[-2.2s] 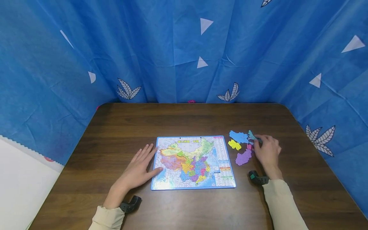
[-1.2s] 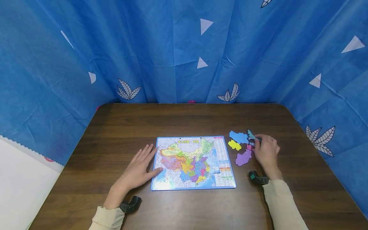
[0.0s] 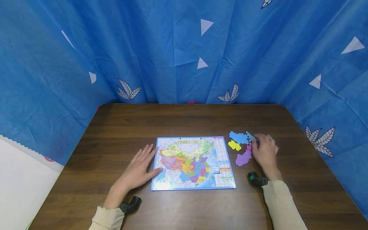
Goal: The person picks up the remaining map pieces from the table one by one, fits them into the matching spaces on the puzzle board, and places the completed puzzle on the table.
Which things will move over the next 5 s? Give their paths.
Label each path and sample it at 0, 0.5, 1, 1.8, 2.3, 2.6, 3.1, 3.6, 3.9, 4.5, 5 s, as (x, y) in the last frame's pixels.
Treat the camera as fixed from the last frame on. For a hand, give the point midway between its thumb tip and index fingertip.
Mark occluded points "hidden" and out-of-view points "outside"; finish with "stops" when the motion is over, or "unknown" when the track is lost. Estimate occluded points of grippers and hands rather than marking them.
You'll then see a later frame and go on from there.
long teal map piece: (254, 138) (253, 138) (254, 139) (254, 137) (254, 136) (252, 136) (249, 136) (244, 135) (242, 134) (236, 133) (232, 133)
right hand: (256, 139) (255, 140) (254, 140) (255, 138) (254, 138) (253, 137) (249, 137) (245, 138) (243, 137) (237, 136) (232, 136)

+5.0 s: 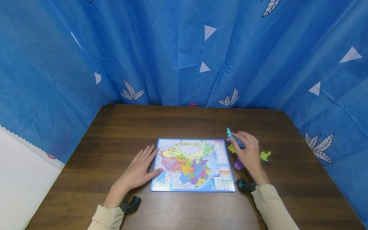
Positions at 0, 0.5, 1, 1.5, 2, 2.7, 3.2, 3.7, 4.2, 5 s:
long teal map piece: (232, 136) (226, 135) (220, 134) (212, 135) (203, 140) (195, 146) (192, 149) (191, 151) (191, 153) (191, 155)
right hand: (232, 139) (226, 138) (222, 137) (212, 139) (202, 143) (195, 149) (192, 152) (191, 154) (190, 155) (189, 158)

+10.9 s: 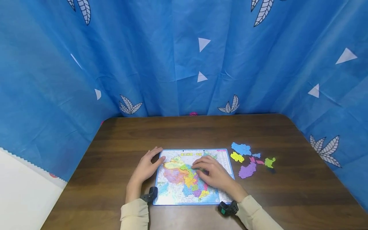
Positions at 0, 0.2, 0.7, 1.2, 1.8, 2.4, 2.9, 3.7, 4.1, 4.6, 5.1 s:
long teal map piece: (191, 167) (192, 167) (192, 167) (194, 166) (199, 162) stops
right hand: (194, 172) (193, 172) (193, 173) (196, 169) (205, 166) (212, 164) (217, 163) (223, 162) (227, 159) (235, 154) (238, 153)

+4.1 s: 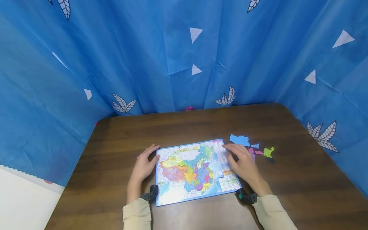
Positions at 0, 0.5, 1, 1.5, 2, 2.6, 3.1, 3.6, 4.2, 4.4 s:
yellow map piece: (236, 150) (236, 150) (235, 146) (234, 146) (234, 145) (234, 145) (234, 145) (233, 144) stops
right hand: (226, 152) (234, 147) (237, 146) (236, 148) (235, 147) (236, 145) (236, 146) stops

